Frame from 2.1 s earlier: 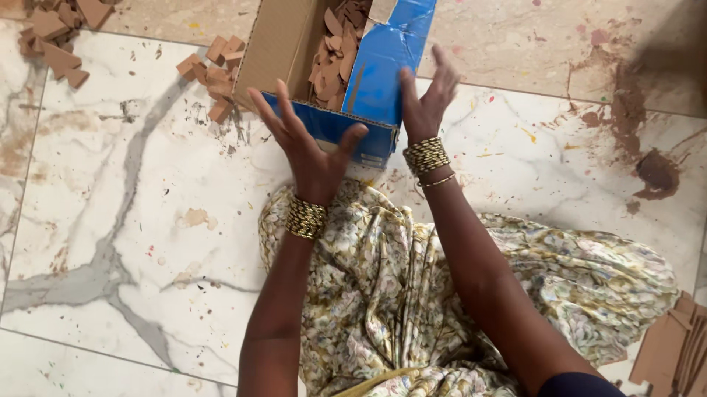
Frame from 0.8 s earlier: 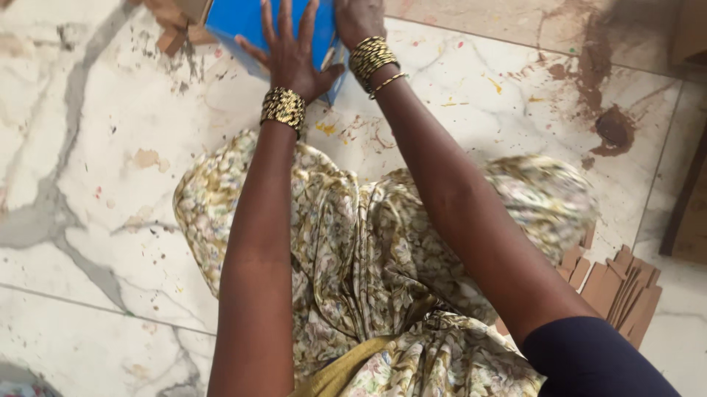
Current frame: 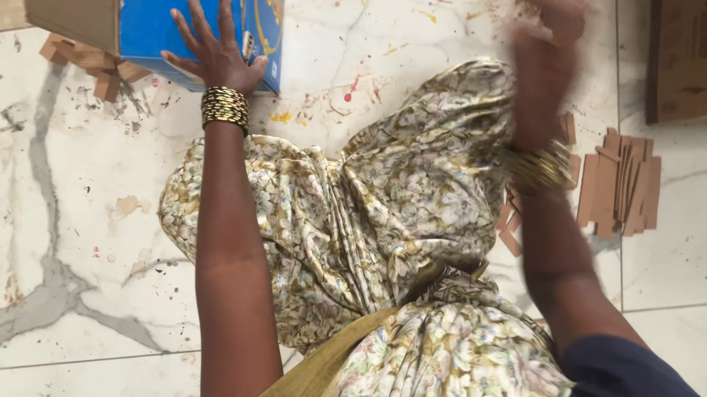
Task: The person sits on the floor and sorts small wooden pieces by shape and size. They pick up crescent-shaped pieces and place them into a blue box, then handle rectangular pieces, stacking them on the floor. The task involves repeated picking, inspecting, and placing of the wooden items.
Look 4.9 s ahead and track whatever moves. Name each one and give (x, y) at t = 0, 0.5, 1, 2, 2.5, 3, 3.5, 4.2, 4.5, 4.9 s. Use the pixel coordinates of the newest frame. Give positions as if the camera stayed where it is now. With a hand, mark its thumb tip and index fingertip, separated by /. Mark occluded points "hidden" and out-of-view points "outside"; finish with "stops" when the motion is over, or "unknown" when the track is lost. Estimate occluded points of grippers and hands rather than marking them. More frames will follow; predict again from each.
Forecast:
blue cardboard box: (193, 33) (195, 32) (194, 17) (194, 17) (194, 17) (197, 32) (197, 27) (201, 28) (201, 27) (197, 20)
pile of short rectangular wooden pieces: (528, 193) (550, 145) (518, 76) (376, 29) (355, 28) (357, 51) (357, 51) (356, 30) (339, 19) (329, 12)
left hand: (267, 58)/outside (262, 63)/outside (261, 67)/outside (264, 72)/(223, 1) (262, 74)/(222, 5) (254, 73)/(214, 5) (257, 73)/(217, 3) (269, 65)/outside (268, 67)/outside (239, 62)/outside
right hand: (484, 40)/(513, 3) (481, 190)/(517, 162) (542, 90)/(574, 62) (346, 93)/(349, 46) (367, 58)/(386, 8) (442, 147)/(432, 138) (508, 192)/(558, 172) (357, 98)/(363, 41) (341, 88)/(347, 26) (425, 151)/(435, 101)

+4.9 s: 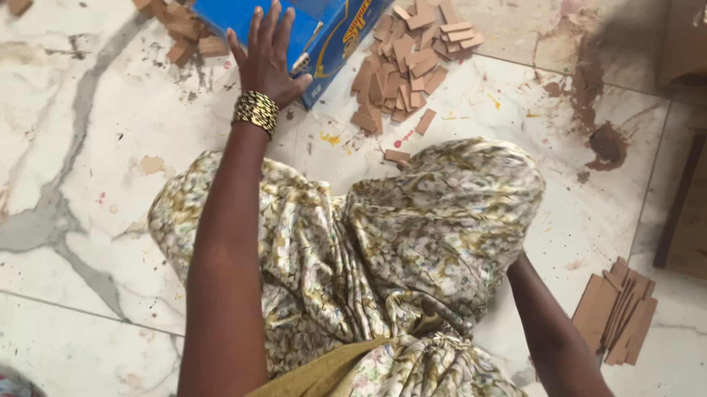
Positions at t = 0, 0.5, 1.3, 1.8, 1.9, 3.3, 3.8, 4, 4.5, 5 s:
blue cardboard box: (293, 31) outside (220, 52) stops
open plain brown cardboard box: (685, 42) (685, 42) (685, 42) (685, 42) (685, 42) (630, 45) (624, 54) (619, 48) (664, 34) (667, 24)
left hand: (312, 77)/(295, 7) (336, 36)/outside (318, 67)/(293, 13) (316, 143)/(304, 104) (318, 145)/(307, 105) (341, 178)/(324, 122) (342, 179)/(325, 122) (341, 178)/(325, 122) (345, 177)/(329, 120) (346, 172)/(331, 115)
right hand: (448, 216)/(473, 176) (457, 227)/(480, 195) (470, 201)/(500, 178) (646, 92)/(704, 62) (636, 99)/(693, 71) (637, 75)/(638, 67) (637, 79)/(639, 62) (639, 73)/(644, 53) (654, 66)/(660, 46) (545, 172)/(554, 160)

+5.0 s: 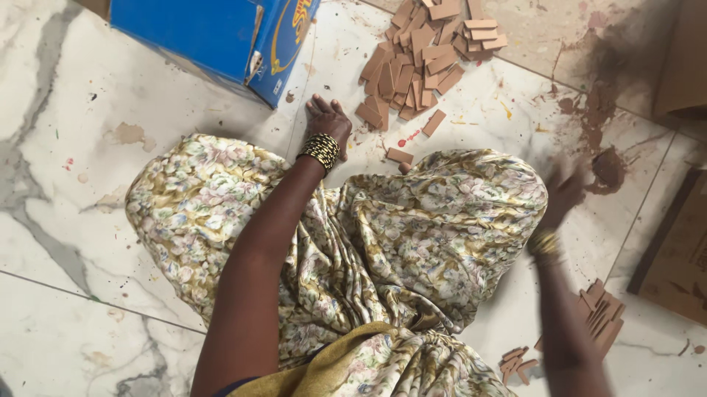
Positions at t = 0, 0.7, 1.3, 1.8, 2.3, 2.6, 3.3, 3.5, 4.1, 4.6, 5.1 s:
pile of short rectangular wooden pieces: (423, 61) (423, 61) (423, 61) (423, 61) (424, 62) (404, 66) (394, 71) stops
bunch of long wooden strips: (597, 318) (597, 318) (597, 318) (597, 318) (597, 318) (597, 318) (597, 318) (597, 318) (586, 316) (601, 311) (566, 240)
left hand: (341, 162)/(332, 99) (361, 134)/(344, 95) (355, 123)/(343, 91) (365, 135)/(361, 115) (368, 131)/(365, 117) (365, 132)/(363, 117) (366, 108)/(361, 94) (373, 110)/(369, 94) (363, 120)/(362, 104) (356, 124)/(354, 107) (358, 121)/(355, 106)
right hand: (542, 187)/(553, 176) (459, 250)/(461, 243) (595, 229)/(594, 222) (409, 160)/(404, 152) outside (410, 39)/(422, 14) (553, 130)/(567, 118) (600, 265)/(623, 268) (568, 294)/(599, 304) (587, 256)/(604, 266) (545, 245)/(568, 244)

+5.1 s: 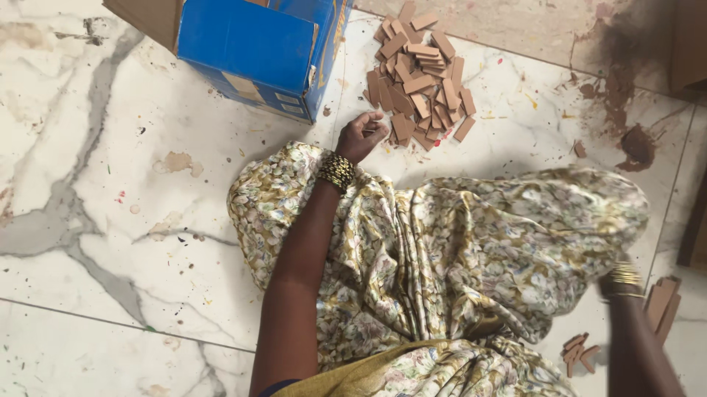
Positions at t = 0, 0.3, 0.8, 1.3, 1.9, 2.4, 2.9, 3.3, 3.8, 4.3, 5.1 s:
open plain brown cardboard box: (689, 46) (689, 46) (689, 46) (689, 46) outside outside outside outside outside (650, 46) (650, 46)
bunch of long wooden strips: (607, 223) (576, 177) stops
right hand: (583, 231)/(605, 228) (562, 134)/(584, 108) (448, 123)/(454, 96) (578, 39)/(614, 24) outside outside (528, 53)/(532, 25) (504, 73)/(506, 45) (551, 48)/(537, 32) (458, 121)/(453, 103) (648, 167)/(650, 160)

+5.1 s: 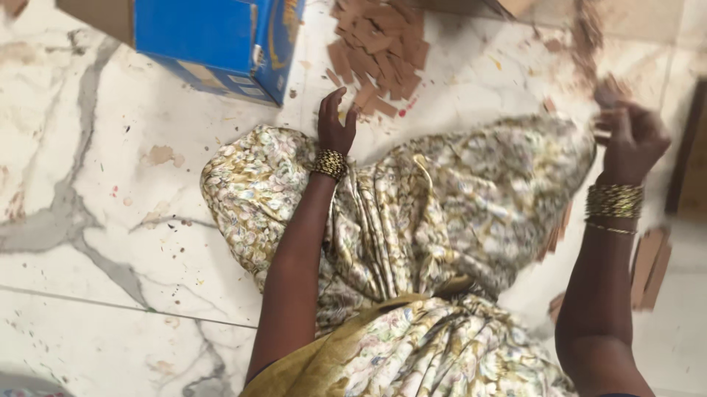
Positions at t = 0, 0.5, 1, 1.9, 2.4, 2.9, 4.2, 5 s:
pile of short rectangular wooden pieces: (376, 50) (376, 50) (376, 50) (376, 50) (376, 50) (376, 50) (376, 50) (387, 107)
small bunch of thin wooden offcuts: (557, 307) (557, 307) (557, 307) (483, 195) (435, 123) (441, 113) stops
left hand: (355, 106)/(343, 85) (328, 94)/(312, 81) (327, 116)/(309, 98) (339, 118)/(320, 95) (347, 127)/(329, 103) (356, 129)/(341, 104) (375, 112)/(367, 100) (379, 91)/(355, 62)
right hand: (609, 111)/(610, 104) (497, 294)/(523, 280) (614, 237)/(674, 248) (467, 263)/(476, 235) (439, 125)/(446, 97) (517, 180)/(528, 163) (403, 56)/(411, 12) (389, 55)/(393, 26)

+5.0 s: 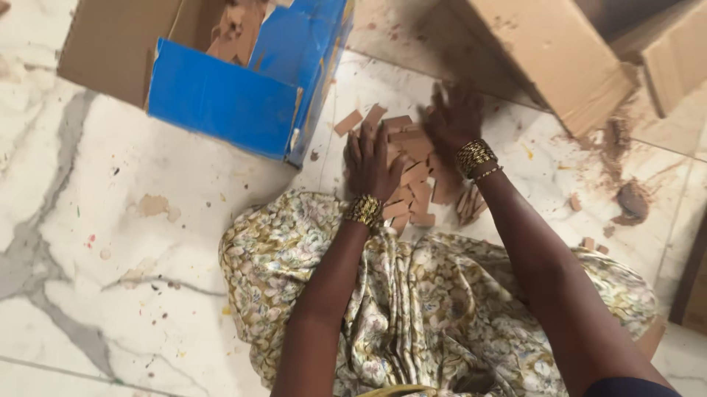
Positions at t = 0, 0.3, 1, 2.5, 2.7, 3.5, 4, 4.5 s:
open plain brown cardboard box: (591, 50) (591, 50) (559, 53) hidden hidden (555, 76) hidden hidden
small bunch of thin wooden offcuts: (470, 204) (470, 204) (470, 204) (470, 207) (471, 202) (465, 201) (440, 195) (457, 189)
left hand: (402, 157)/(381, 125) (385, 152)/(371, 126) (387, 171)/(384, 148) (455, 202)/(442, 189) (454, 199)/(440, 197) (447, 205)/(434, 198) (421, 178)/(432, 173) (447, 193)/(451, 179)
right hand: (417, 121)/(425, 94) (456, 71)/(477, 30) (495, 74)/(481, 54) (468, 181)/(480, 181) (486, 173)/(488, 170) (467, 173)/(481, 170) (437, 199)/(438, 188) (466, 186)/(464, 176)

